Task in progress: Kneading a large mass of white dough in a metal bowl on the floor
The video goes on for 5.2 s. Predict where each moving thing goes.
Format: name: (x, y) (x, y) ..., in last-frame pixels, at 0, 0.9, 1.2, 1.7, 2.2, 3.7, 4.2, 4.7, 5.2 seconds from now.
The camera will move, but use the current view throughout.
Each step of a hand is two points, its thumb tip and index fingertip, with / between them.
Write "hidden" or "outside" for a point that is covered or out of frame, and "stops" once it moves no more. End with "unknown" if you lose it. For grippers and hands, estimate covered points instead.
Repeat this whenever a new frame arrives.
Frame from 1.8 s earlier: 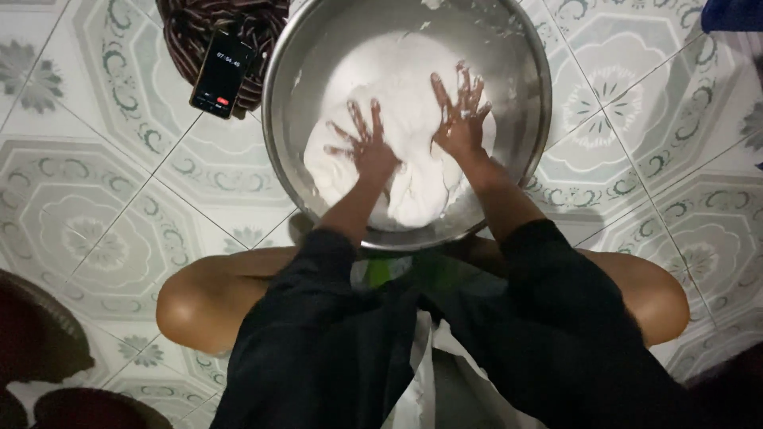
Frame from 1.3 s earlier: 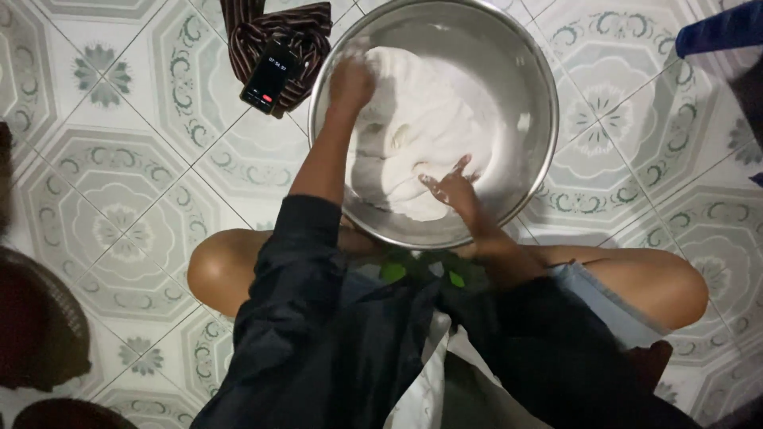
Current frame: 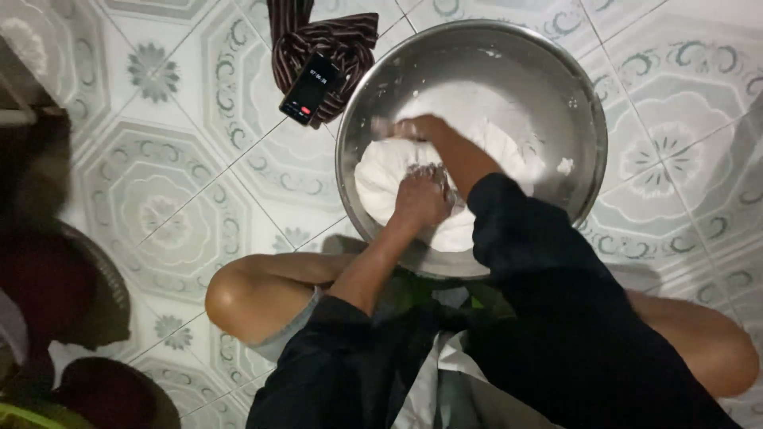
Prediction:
large mass of white dough: (439, 188) (445, 188) (439, 172) (434, 190) (434, 163) (423, 174) (435, 195) (433, 224) (433, 174)
left hand: (450, 196)/(439, 181) (424, 243)/(416, 192) (408, 189)/(414, 162) (409, 212)/(387, 160) (411, 184)/(390, 134) (413, 111)/(407, 114) (390, 168)/(386, 172) (421, 264)/(413, 207) (413, 202)/(407, 166)
right hand: (386, 123)/(393, 129) (432, 232)/(420, 187) (437, 178)/(415, 160) (463, 187)/(458, 131) (479, 140)/(466, 94) (435, 145)/(420, 121) (397, 169)/(399, 159) (448, 252)/(428, 205) (436, 179)/(416, 161)

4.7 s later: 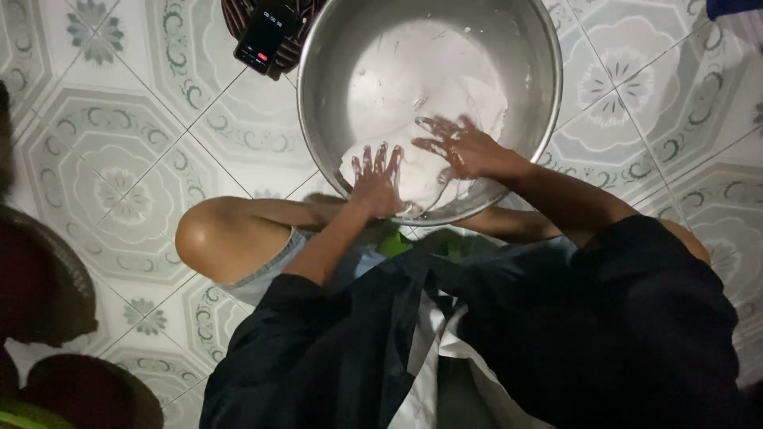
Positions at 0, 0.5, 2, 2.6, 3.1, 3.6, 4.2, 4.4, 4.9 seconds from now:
large mass of white dough: (420, 161) (416, 115) (413, 81) (393, 96) (395, 114) (406, 150) (420, 146) (416, 126) (414, 130)
left hand: (410, 203)/(399, 146) (398, 146)/(389, 109) (369, 18)/outside (366, 15)/outside (407, 79)/(398, 71) (381, 87)/(372, 89) (416, 200)/(400, 142) (408, 175)/(401, 137) (398, 157)/(398, 123)
right hand: (437, 186)/(414, 141) (419, 120)/(398, 100) (429, 120)/(481, 100) (418, 14)/(421, 5) outside/(389, 21) (395, 160)/(391, 129) (436, 175)/(419, 127) (416, 154)/(407, 115) (424, 143)/(408, 104)

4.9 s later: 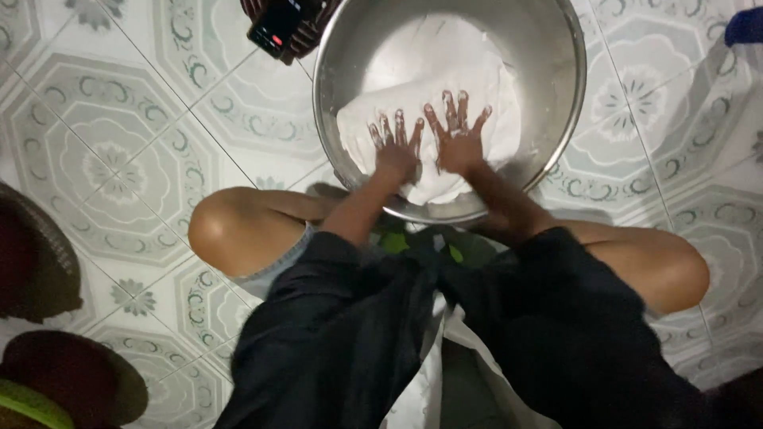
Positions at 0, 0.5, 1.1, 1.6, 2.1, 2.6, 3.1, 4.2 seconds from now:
large mass of white dough: (429, 135) (427, 123) (425, 91) (417, 99) (416, 109) (426, 131) (437, 149) (432, 117)
left hand: (410, 159)/(413, 126) (399, 146)/(384, 93) (391, 38)/outside (376, 34)/(381, 2) (420, 25)/(409, 36) (366, 81)/(366, 79) (428, 192)/(414, 139) (395, 154)/(366, 94)
right hand: (439, 149)/(427, 109) (468, 125)/(480, 63) (447, 126)/(488, 109) outside (426, 58)/(434, 57) (375, 106)/(380, 98) (454, 184)/(435, 140) (467, 119)/(474, 47)

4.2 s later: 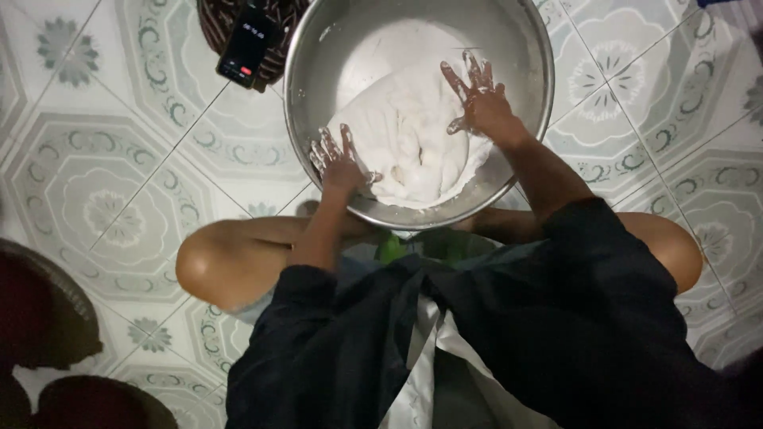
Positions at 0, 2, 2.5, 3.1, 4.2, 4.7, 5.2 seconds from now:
large mass of white dough: (411, 135) (391, 99) (399, 143) (402, 146) (399, 127) (395, 89) (394, 109)
left hand: (382, 174)/(345, 121) (413, 61)/(402, 49) (359, 54)/(348, 52) (401, 190)/(380, 139) (388, 145)/(352, 93) (364, 59)/(381, 19) (372, 67)/(377, 40)
right hand: (446, 132)/(441, 63) outside/(417, 1) (385, 156)/(376, 123) (422, 176)/(407, 120) (428, 124)/(437, 58) (428, 106)/(463, 59) (391, 13)/(398, 5)

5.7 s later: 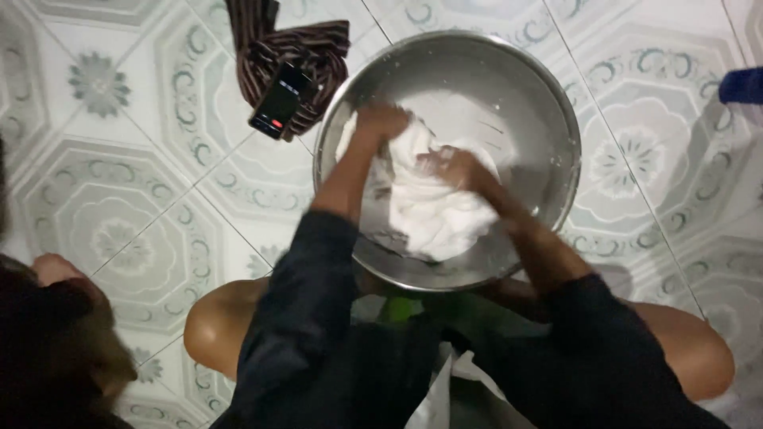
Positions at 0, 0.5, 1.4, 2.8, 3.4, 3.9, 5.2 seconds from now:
large mass of white dough: (427, 191) (423, 213) (431, 196) (429, 160) (425, 177) (429, 182) (446, 208)
left hand: (413, 107)/(401, 119) (394, 202)/(394, 194) (413, 234)/(407, 197) (392, 128)/(402, 100) (372, 140)/(372, 123) (397, 110)/(387, 125) (430, 263)/(416, 208)
right hand: (431, 161)/(421, 165) (377, 180)/(381, 175) (435, 215)/(417, 179) (468, 155)/(514, 117) (414, 70)/(423, 66) (415, 171)/(414, 151) (453, 228)/(429, 200)

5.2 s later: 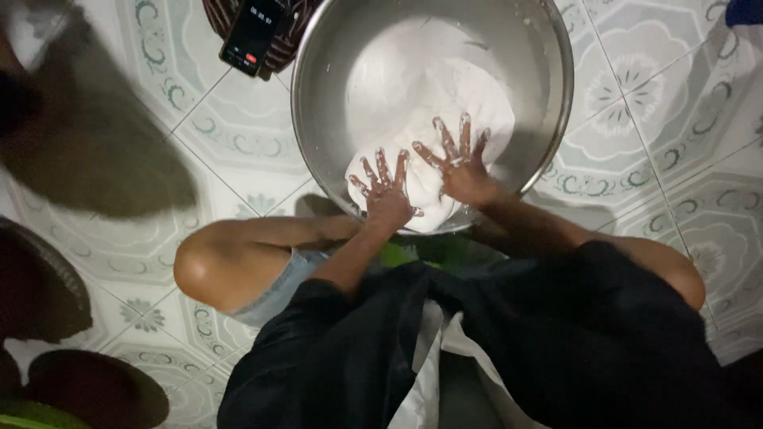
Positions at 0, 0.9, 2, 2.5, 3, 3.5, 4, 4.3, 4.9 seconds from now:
large mass of white dough: (432, 153) (418, 143) (406, 110) (398, 95) (405, 146) (421, 176) (423, 153) (422, 136) (420, 147)
left hand: (417, 210)/(401, 153) (399, 177)/(356, 133) (376, 66)/(375, 41) (400, 21)/(397, 24) (364, 94)/(358, 80) (406, 173)/(392, 143) (416, 206)/(398, 155) (404, 172)/(395, 136) (377, 180)/(358, 118)
right hand: (440, 174)/(414, 145) (440, 134)/(451, 58) (444, 15)/(461, 11) (403, 82)/(410, 80) (364, 71)/(363, 69) (435, 210)/(423, 180) (439, 193)/(421, 134) (423, 126)/(409, 104) (465, 151)/(471, 80)

